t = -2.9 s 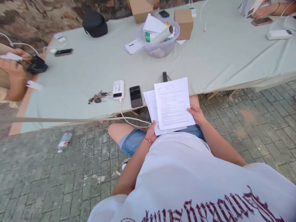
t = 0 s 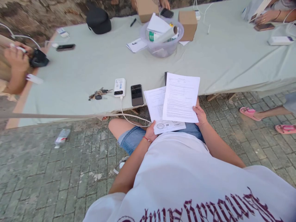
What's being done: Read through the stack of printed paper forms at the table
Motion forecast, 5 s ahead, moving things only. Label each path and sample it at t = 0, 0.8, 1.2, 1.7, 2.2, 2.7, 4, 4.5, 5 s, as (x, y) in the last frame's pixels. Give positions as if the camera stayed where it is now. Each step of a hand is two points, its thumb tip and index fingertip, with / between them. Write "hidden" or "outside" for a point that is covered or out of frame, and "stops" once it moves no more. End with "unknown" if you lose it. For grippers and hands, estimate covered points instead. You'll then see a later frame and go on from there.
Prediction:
stack of printed paper forms: (171, 105) (172, 105) (171, 106) (165, 107) (166, 108) (166, 109) (167, 110) stops
left hand: (156, 120)/(162, 119) (156, 120)/(162, 120) (157, 121)/(162, 119) (157, 121)/(161, 119) (158, 122)/(161, 119) (159, 122)/(161, 120) (154, 117)/(155, 118) (157, 112)/(157, 113) (159, 114)/(158, 113)
right hand: (193, 107)/(193, 107) (190, 108)/(191, 108) (187, 108)/(187, 108) (180, 108)/(179, 109) (180, 109)/(179, 110) (181, 110)/(180, 111) (182, 113)/(180, 115) unknown

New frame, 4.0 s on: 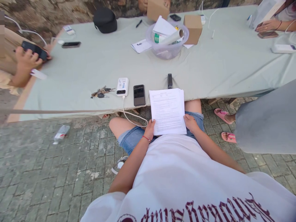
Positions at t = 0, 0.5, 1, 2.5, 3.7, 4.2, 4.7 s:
left hand: (156, 118)/(157, 119) (159, 113)/(158, 114) (160, 115)/(159, 114) (167, 121)/(165, 119) (151, 108)/(153, 109) (156, 108)/(159, 107) (156, 108)/(161, 107)

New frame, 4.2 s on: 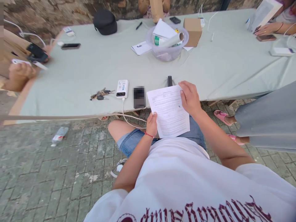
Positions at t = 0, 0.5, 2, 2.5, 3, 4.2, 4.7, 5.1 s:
stack of printed paper forms: (169, 112) (173, 113) (171, 113) (170, 114) (175, 113) (179, 114) stops
left hand: (156, 112)/(159, 110) (156, 111)/(161, 110) (155, 110)/(160, 111) (154, 109)/(156, 112) (161, 114)/(162, 118) (167, 111)/(167, 115) stops
right hand: (180, 92)/(177, 84) (164, 94)/(158, 87) (188, 100)/(184, 97) (180, 101)/(181, 106) (185, 103)/(182, 107) (164, 80)/(164, 78) stops

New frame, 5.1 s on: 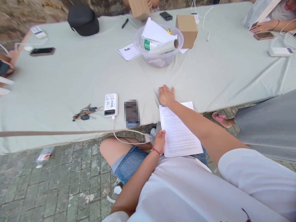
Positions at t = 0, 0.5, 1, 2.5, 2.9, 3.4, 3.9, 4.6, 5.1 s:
stack of printed paper forms: (179, 131) (178, 132) (174, 131) (173, 126) (176, 123) (176, 125) (167, 126) (172, 126) (178, 126)
left hand: (167, 129)/(167, 131) (165, 131)/(165, 132) (160, 133)/(161, 133) (161, 140)/(162, 137) (162, 139)/(159, 136) (160, 138)/(159, 136) (156, 137)/(159, 134) (163, 138)/(161, 136) (165, 136)/(161, 133)
right hand: (160, 93)/(158, 90) (159, 91)/(157, 90) (197, 93)/(192, 92) (188, 130)/(186, 129) (198, 127)/(197, 125) (190, 131)/(188, 129) (205, 124)/(205, 122) (186, 135)/(184, 130) (188, 137)/(184, 131)

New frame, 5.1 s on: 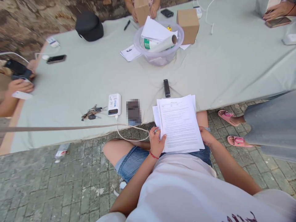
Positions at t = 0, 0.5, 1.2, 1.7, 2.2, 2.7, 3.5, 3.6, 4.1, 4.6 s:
stack of printed paper forms: (179, 125) (177, 123) (175, 121) (169, 72) (175, 102) (166, 105) (174, 125) (175, 125) (175, 126) (178, 127)
left hand: (166, 135)/(162, 132) (169, 134)/(167, 131) (170, 131)/(168, 127) (161, 105)/(152, 91) (166, 116)/(160, 104) (160, 115)/(161, 113) (159, 124)/(160, 125) (159, 124)/(161, 125) (160, 124)/(162, 128) (163, 125)/(167, 126)
right hand: (189, 135)/(185, 129) (195, 121)/(188, 121) (185, 127)/(183, 122) (186, 95)/(183, 86) (182, 105)/(179, 94) (184, 105)/(179, 104) (188, 120)/(187, 124) (188, 121)/(187, 125) (192, 114)/(190, 114) (164, 104)/(160, 106)

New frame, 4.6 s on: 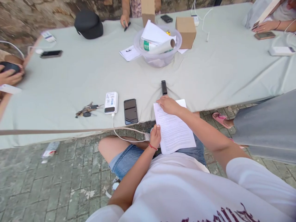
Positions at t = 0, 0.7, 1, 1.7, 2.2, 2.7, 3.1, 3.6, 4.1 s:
stack of printed paper forms: (174, 126) (176, 127) (177, 127) (177, 127) (177, 128) (177, 128) (179, 125) (179, 120) (180, 119)
left hand: (159, 124)/(163, 125) (160, 124)/(161, 127) (160, 125)/(161, 127) (161, 126)/(162, 127) (161, 126)/(163, 130) (162, 128)/(164, 132) (163, 123)/(164, 128) (164, 117)/(164, 121) (165, 116)/(166, 119)
right hand: (161, 104)/(157, 106) (157, 111)/(152, 111) (157, 113)/(157, 116) (162, 105)/(162, 106) (163, 104)/(163, 107) (165, 104)/(164, 105) (174, 95)/(170, 94) (175, 95)/(174, 96) (163, 83)/(165, 77)

